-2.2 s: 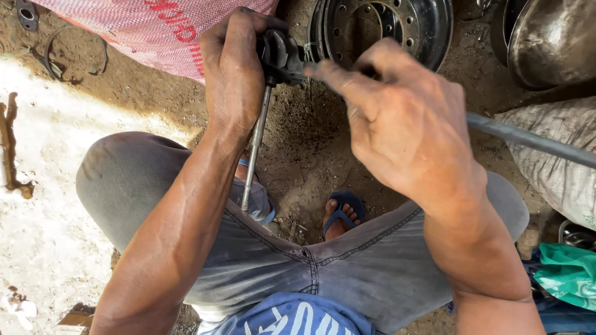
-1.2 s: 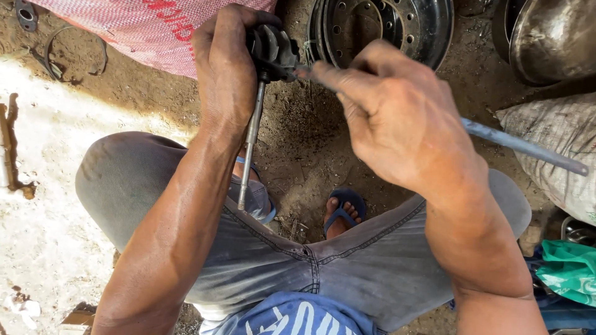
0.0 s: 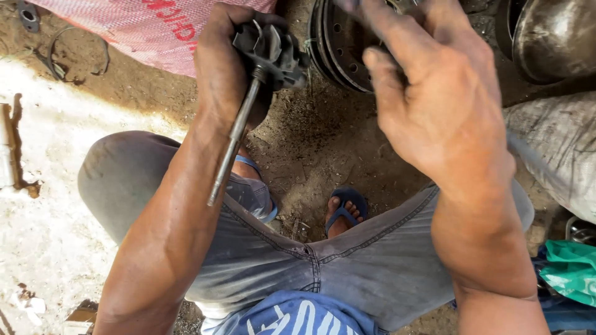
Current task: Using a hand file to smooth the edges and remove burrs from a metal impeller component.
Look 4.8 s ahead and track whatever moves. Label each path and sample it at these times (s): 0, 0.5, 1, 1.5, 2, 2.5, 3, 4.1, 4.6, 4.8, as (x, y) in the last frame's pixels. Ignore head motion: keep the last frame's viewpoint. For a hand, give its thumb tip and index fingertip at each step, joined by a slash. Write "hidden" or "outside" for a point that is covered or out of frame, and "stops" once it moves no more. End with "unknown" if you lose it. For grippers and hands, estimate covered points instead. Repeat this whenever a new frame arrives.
metal impeller with shaft: (265, 63) (278, 72) (278, 73) (272, 72) (268, 68) (267, 69) (266, 64) (268, 70) stops
long flat file blade with orange tip: (514, 144) (469, 111) (471, 87) (462, 88) (459, 90) (456, 90) (480, 81) (472, 80) (468, 84) (467, 86)
left hand: (247, 9)/(287, 26) (258, 29)/(289, 37) (260, 28)/(290, 43) (253, 24)/(285, 39) (249, 21)/(280, 39) (246, 20)/(277, 36) (249, 14)/(282, 27) (249, 20)/(284, 29) (254, 23)/(285, 40) (253, 22)/(283, 38)
right hand: (375, 58)/outside (349, 76)/(321, 44) (349, 71)/(317, 56) (347, 70)/(310, 53) (344, 72)/(310, 62) (336, 69)/(305, 55) (355, 63)/(324, 54) (354, 69)/(321, 48) (353, 70)/(316, 57) (347, 70)/(306, 60)

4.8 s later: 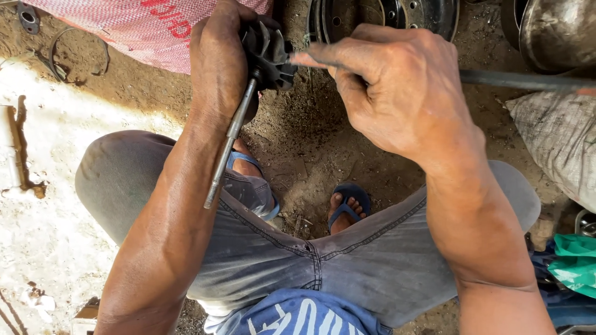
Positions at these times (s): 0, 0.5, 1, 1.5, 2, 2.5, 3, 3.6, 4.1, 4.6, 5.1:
metal impeller with shaft: (263, 64) (264, 63) (275, 71) (276, 67) (271, 64) (271, 87) (252, 75) (265, 60) (254, 60) (261, 66) (261, 66)
long flat file blade with orange tip: (466, 76) (478, 90) (474, 70) (470, 83) (469, 81) (387, 62) (314, 45) (478, 68) (467, 82) (468, 79) (474, 73)
left hand: (243, 14)/(274, 31) (243, 15)/(272, 37) (253, 24)/(289, 40) (248, 17)/(285, 29) (242, 3)/(279, 28) (280, 56)/(277, 56) (233, 28)/(264, 29) (234, 19)/(271, 27) (229, 13)/(264, 28) (239, 17)/(275, 23) (237, 17)/(272, 26)
right hand: (341, 62)/(298, 53) (343, 67)/(317, 50) (347, 72)/(311, 63) (343, 64)/(308, 51) (335, 56)/(305, 47) (536, 48)/(538, 52) (348, 52)/(327, 46) (322, 56)/(300, 46) (327, 68)/(305, 59) (328, 59)/(306, 51) (333, 63)/(298, 58)

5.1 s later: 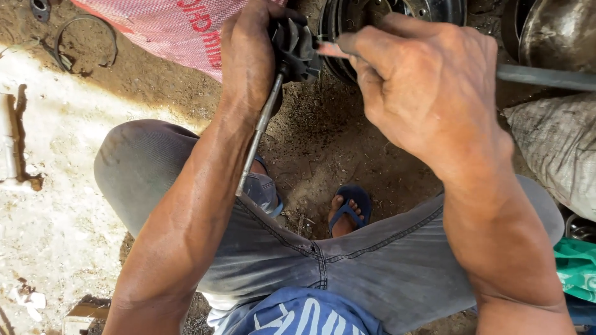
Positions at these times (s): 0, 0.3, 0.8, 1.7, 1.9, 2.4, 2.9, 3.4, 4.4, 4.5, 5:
long flat file blade with orange tip: (503, 72) (516, 77) (490, 86) (503, 80) (521, 71) (512, 69) (523, 57) (531, 70) (539, 70) (517, 73) (376, 45)
left hand: (272, 10)/(303, 21) (271, 6)/(294, 12) (274, 12)/(306, 19) (278, 3)/(310, 14) (275, 3)/(305, 13) (275, 5)/(299, 17) (278, 7)/(297, 20) (276, 5)/(288, 20) (283, 10)/(281, 30) (284, 13)/(280, 32) (275, 2)/(304, 11)
right hand: (363, 59)/(329, 52) (361, 58)/(348, 55) (352, 65)/(344, 55) (358, 52)/(355, 53) (361, 69)/(361, 67) (366, 44)/(366, 57) (375, 54)/(360, 56) (368, 54)/(353, 46) (370, 55)/(365, 62) (365, 51)/(355, 54) (404, 46)/(386, 28)

